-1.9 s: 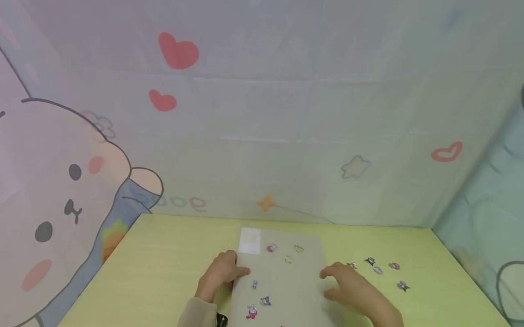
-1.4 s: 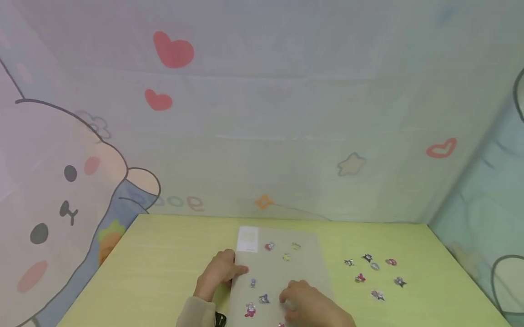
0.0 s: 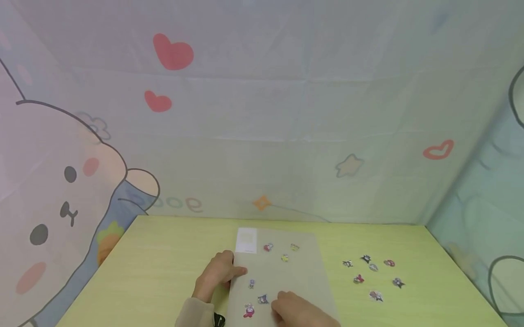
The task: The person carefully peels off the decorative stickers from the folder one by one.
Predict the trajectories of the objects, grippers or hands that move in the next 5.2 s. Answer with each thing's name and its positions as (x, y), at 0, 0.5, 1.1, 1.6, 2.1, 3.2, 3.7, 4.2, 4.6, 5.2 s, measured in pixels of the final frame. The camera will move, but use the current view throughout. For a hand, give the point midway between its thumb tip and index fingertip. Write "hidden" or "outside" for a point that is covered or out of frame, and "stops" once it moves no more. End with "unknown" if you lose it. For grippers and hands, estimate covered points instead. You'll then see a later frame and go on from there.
pink cartoon character sticker: hidden (286, 317) (322, 289) (345, 260) (344, 251) (347, 247) stops
right hand: (280, 311) (293, 296) (326, 274) (346, 249) (346, 241) (347, 234) (324, 229) (300, 236) stops

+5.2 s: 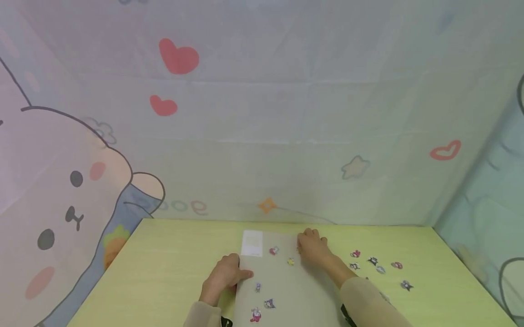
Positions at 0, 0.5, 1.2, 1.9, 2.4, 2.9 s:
yellow cartoon sticker with brown edge: hidden hidden (307, 250) (351, 280) (358, 297) hidden
right hand: (304, 241) (305, 240) (312, 239) (353, 268) (364, 283) unknown

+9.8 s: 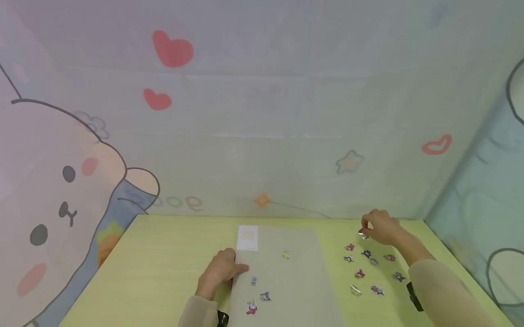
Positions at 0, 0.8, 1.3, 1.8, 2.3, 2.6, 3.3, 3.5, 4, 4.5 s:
pink and white cartoon sticker: (363, 234) (375, 244) stops
small yellow cartoon sticker: (286, 255) (286, 255) (286, 255) (286, 255) (286, 255) (286, 255) (285, 256) (284, 255) (288, 252) (314, 239)
right hand: (362, 227) (375, 236) (368, 230) (336, 229) (299, 241) (289, 244) (288, 248) (288, 248) (293, 241) (316, 232)

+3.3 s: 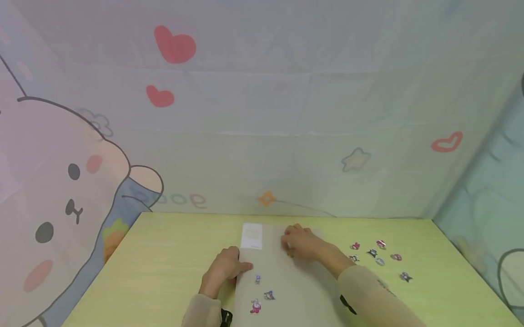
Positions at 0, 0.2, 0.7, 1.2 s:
small yellow cartoon sticker: (289, 253) (289, 252) (292, 249) (319, 236)
right hand: (292, 245) (293, 245) (297, 238) (321, 229)

